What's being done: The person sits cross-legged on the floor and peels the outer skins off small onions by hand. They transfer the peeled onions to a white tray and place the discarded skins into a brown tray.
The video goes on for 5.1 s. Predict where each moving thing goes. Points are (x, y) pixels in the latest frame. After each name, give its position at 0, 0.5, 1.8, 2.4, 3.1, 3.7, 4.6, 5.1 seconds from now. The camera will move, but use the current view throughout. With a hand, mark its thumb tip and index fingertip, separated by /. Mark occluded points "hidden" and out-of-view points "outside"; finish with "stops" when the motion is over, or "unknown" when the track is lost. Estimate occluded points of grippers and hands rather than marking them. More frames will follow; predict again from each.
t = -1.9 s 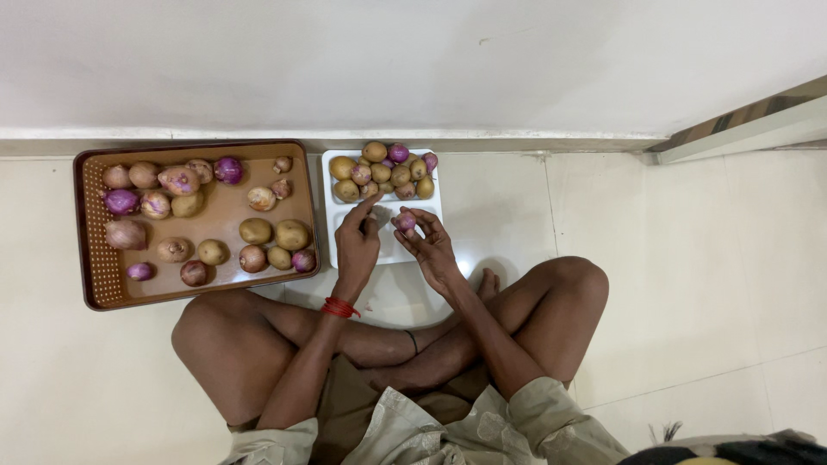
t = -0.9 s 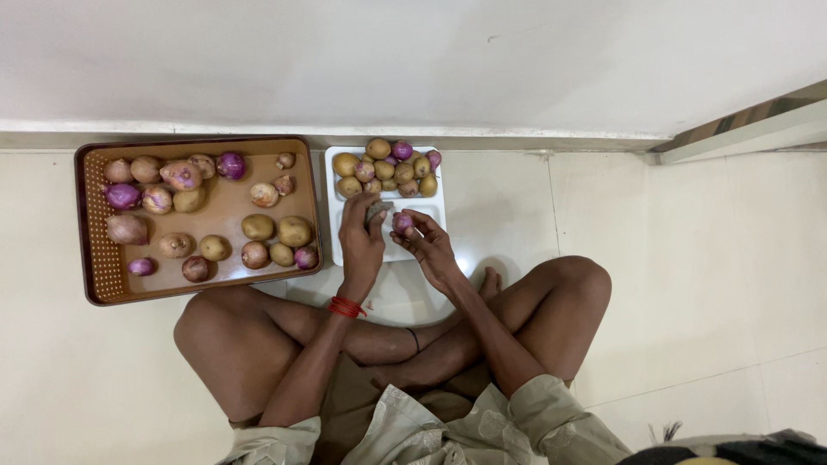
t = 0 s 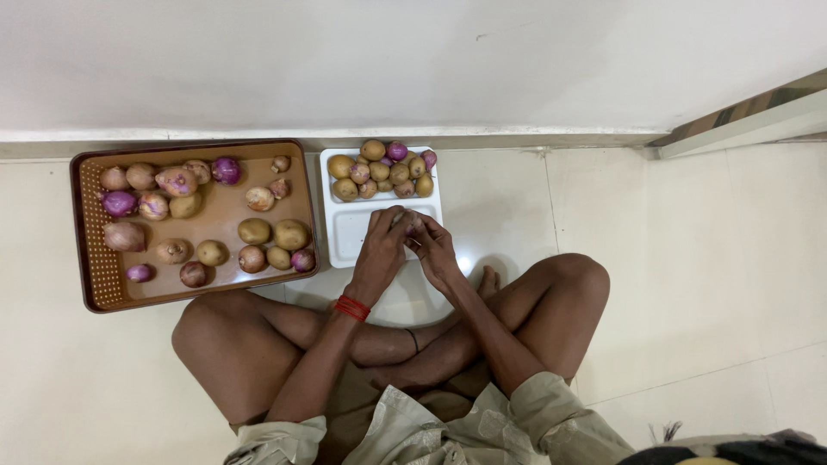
small purple onion: (410, 225) (405, 228) (440, 212) (431, 203) (446, 191) (435, 181) (436, 174) (436, 172)
small gray knife: (398, 217) (401, 218) (430, 202) (424, 189) (435, 190) (426, 168) (424, 175) (423, 178)
left hand: (399, 235)/(410, 211) (395, 230)/(404, 211) (430, 219)/(440, 201) (423, 206)/(429, 187) (434, 208)/(450, 186) (420, 185)/(434, 163) (426, 180)/(439, 160) (426, 195)/(443, 169)
right hand: (419, 222)/(407, 215) (415, 225)/(404, 215) (446, 207)/(434, 197) (441, 197)/(427, 195) (444, 187)/(430, 180) (441, 180)/(428, 169) (445, 168)/(428, 171) (445, 170)/(429, 167)

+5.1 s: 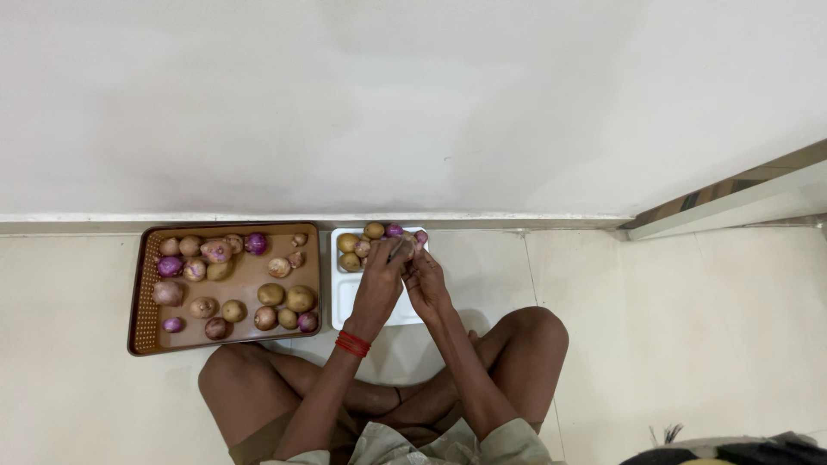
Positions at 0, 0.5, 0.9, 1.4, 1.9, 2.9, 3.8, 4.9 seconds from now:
right hand: (419, 244)/(407, 242) (417, 237)/(407, 232) (421, 238)/(408, 234) (418, 242)/(408, 237) (415, 243)/(402, 239) (425, 242)/(411, 240) (420, 248)/(404, 241) (410, 260)/(403, 248)

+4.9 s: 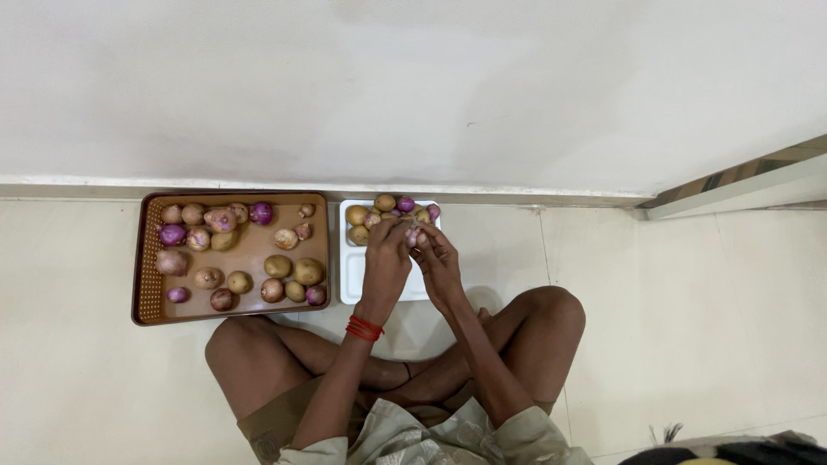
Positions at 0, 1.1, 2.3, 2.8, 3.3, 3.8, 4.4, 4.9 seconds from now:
small gray knife: (410, 222) (408, 234) (413, 228) (411, 234) (409, 239) (417, 243) (414, 241) (412, 238)
left hand: (403, 240)/(412, 222) (409, 246)/(423, 230) (410, 234)/(416, 218) (409, 244)/(418, 224) (412, 251)/(420, 231) (417, 260)/(427, 235) (409, 252)/(419, 237) (405, 245)/(414, 230)
right hand: (422, 236)/(414, 224) (427, 237)/(417, 222) (430, 238)/(423, 225) (430, 239)/(418, 230) (427, 239)/(418, 227) (428, 243)/(419, 229) (427, 242)/(413, 237) (428, 246)/(416, 241)

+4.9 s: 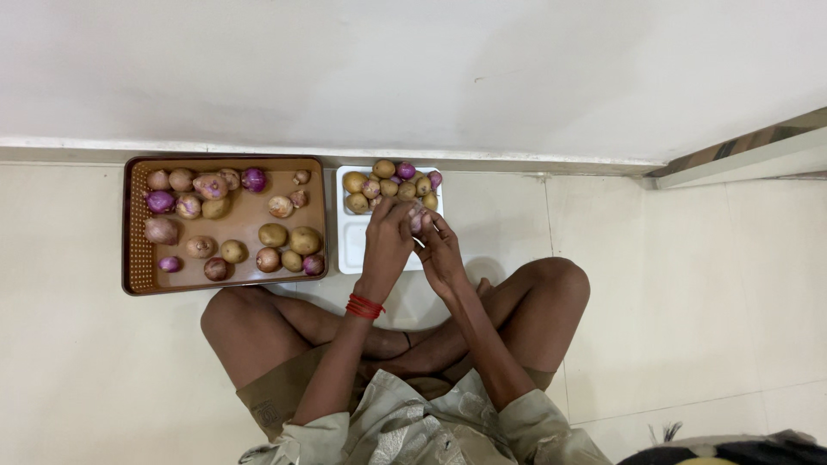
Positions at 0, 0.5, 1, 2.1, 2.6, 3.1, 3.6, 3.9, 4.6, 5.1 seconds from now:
small gray knife: (412, 211) (416, 216) hidden hidden hidden hidden hidden (404, 223) (415, 235) (403, 220)
left hand: (405, 218)/(415, 202) (408, 225)/(418, 207) (408, 223)/(415, 205) (412, 229)/(418, 211) (411, 226)/(416, 207) (404, 229)/(410, 209) (400, 230)/(409, 214) (407, 237)/(418, 217) (409, 254)/(426, 229) (401, 222)/(409, 207)

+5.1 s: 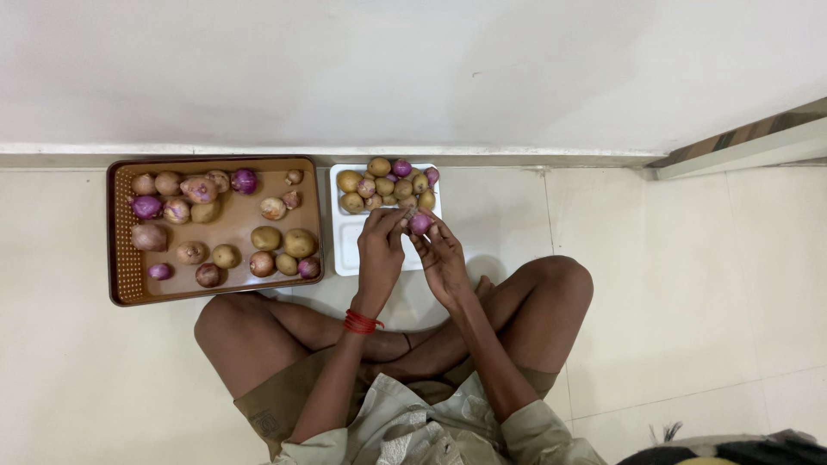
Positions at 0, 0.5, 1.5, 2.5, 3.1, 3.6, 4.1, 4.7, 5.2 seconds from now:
small gray knife: (403, 218) (408, 218) (408, 223) (408, 233) (411, 238) (411, 232) (405, 227) stops
left hand: (401, 220)/(409, 205) (398, 232)/(408, 213) (409, 241)/(418, 217) (405, 254)/(420, 223) (409, 256)/(424, 230) (413, 246)/(421, 223) (410, 241)/(417, 219) (410, 238)/(416, 226) (420, 245)/(411, 238)
right hand: (436, 228)/(421, 213) (427, 232)/(417, 216) (421, 237)/(429, 204) (427, 231)/(429, 206) (431, 230)/(428, 210) (428, 231)/(429, 208) (422, 239)/(425, 213) stops

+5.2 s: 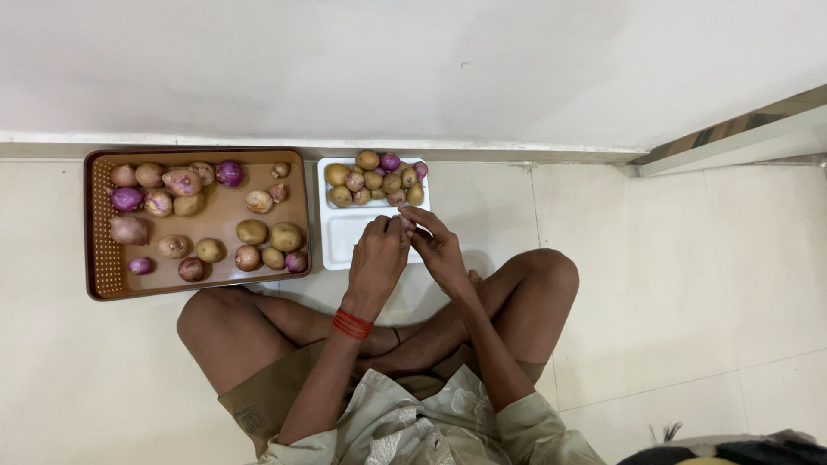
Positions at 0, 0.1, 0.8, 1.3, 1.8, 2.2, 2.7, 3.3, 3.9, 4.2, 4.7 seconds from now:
small gray knife: (387, 224) (387, 224) (381, 230) hidden hidden hidden (403, 216) (402, 217) (395, 216) stops
scrap of onion skin: hidden hidden (392, 223) hidden hidden hidden (305, 188) stops
left hand: (406, 236)/(397, 229) (404, 237)/(396, 229) (388, 226)/(386, 222) (321, 190)/(321, 183) (323, 181)/(320, 178) (329, 172)/(328, 156) (402, 235)/(410, 206) (401, 244)/(420, 216) (399, 237)/(407, 217) (396, 231)/(402, 211) (392, 224)/(399, 208)
right hand: (410, 235)/(403, 211) (409, 236)/(402, 211) (428, 220)/(419, 204) (412, 222)/(404, 219) (410, 222)/(402, 215) (403, 219)/(395, 203) (421, 214)/(408, 207) (418, 227)/(410, 214) (409, 225)/(402, 213) (410, 231)/(400, 220) (406, 235)/(406, 214)

